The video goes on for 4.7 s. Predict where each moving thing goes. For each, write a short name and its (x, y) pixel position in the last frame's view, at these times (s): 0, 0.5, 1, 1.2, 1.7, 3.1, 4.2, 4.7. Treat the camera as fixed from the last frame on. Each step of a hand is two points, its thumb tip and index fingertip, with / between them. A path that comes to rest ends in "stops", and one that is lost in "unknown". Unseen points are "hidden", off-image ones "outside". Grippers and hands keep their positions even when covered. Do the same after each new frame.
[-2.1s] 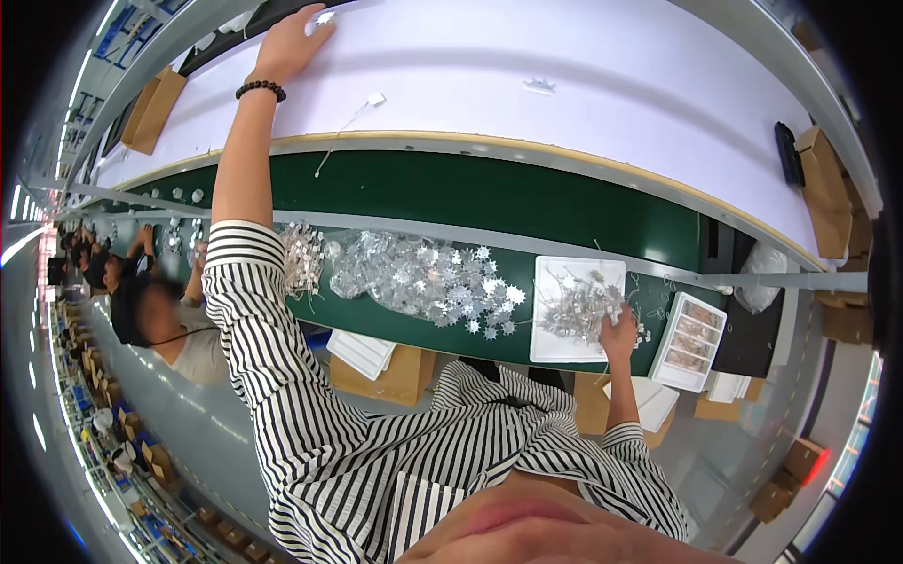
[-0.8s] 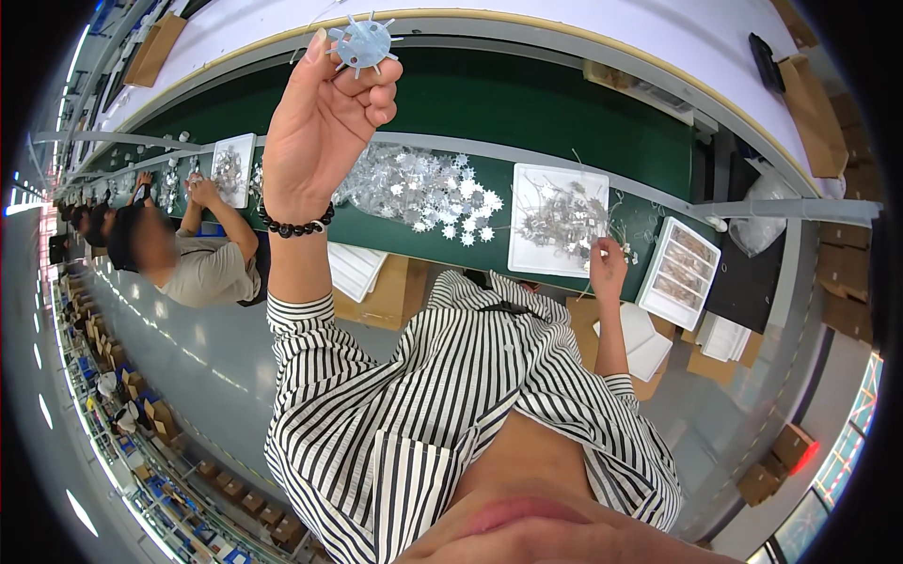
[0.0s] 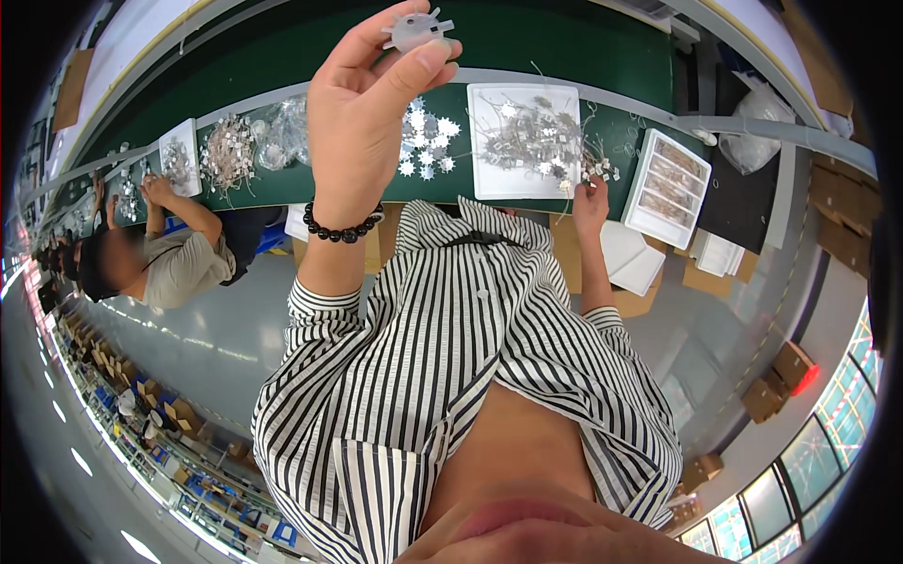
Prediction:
silver spiked metal disc: (416, 31) (445, 61) (422, 89) (441, 100) (446, 121) (462, 140) stops
thin wire with white square tab: hidden hidden (557, 213) (550, 211) (554, 199) (483, 146) (474, 145) (472, 145)
left hand: (436, 53)/(425, 11) (433, 88)/(434, 65) (416, 109)/(409, 98) (438, 120)/(426, 105) (443, 139)/(432, 123) (466, 158)/(446, 138) stops
right hand: (580, 188)/(589, 177) (576, 199)/(582, 191) (563, 218)/(564, 201) (560, 209)/(558, 193) (569, 188)/(569, 178) (492, 154)/(487, 152) (481, 159)/(487, 155) (479, 157)/(481, 156)

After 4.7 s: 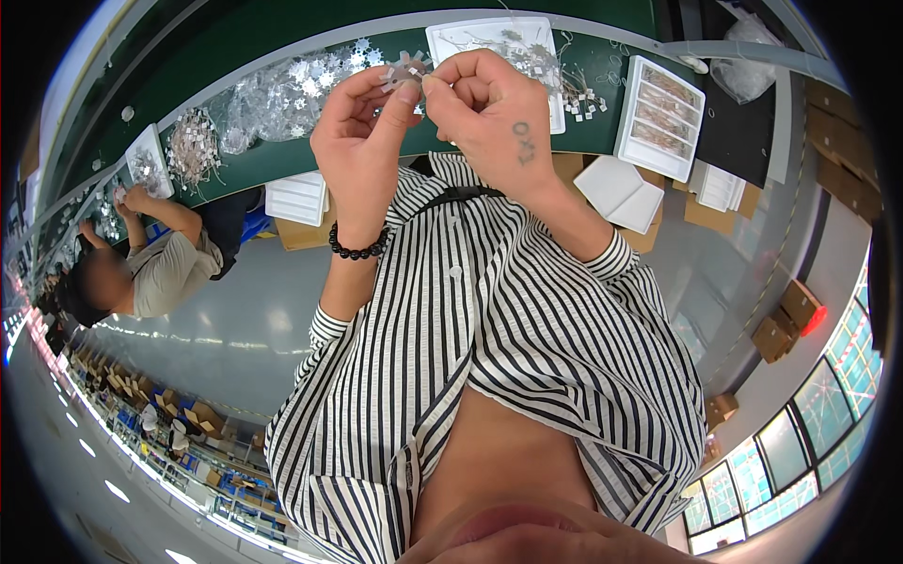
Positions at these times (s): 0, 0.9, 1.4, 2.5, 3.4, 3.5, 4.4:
silver spiked metal disc: (405, 72) (406, 88) (409, 92) hidden hidden hidden hidden
thin wire with white square tab: (422, 80) (424, 98) (419, 100) (437, 102) (410, 123) (414, 125) (438, 87)
left hand: (411, 95)/(389, 73) (396, 109)/(388, 99) (399, 115)/(388, 102) unknown
right hand: (432, 92)/(435, 91) (428, 102)/(419, 105) (426, 108)/(414, 101) (452, 110)/(445, 104) (421, 129)/(413, 127) (425, 126)/(418, 126) (438, 101)/(436, 106)

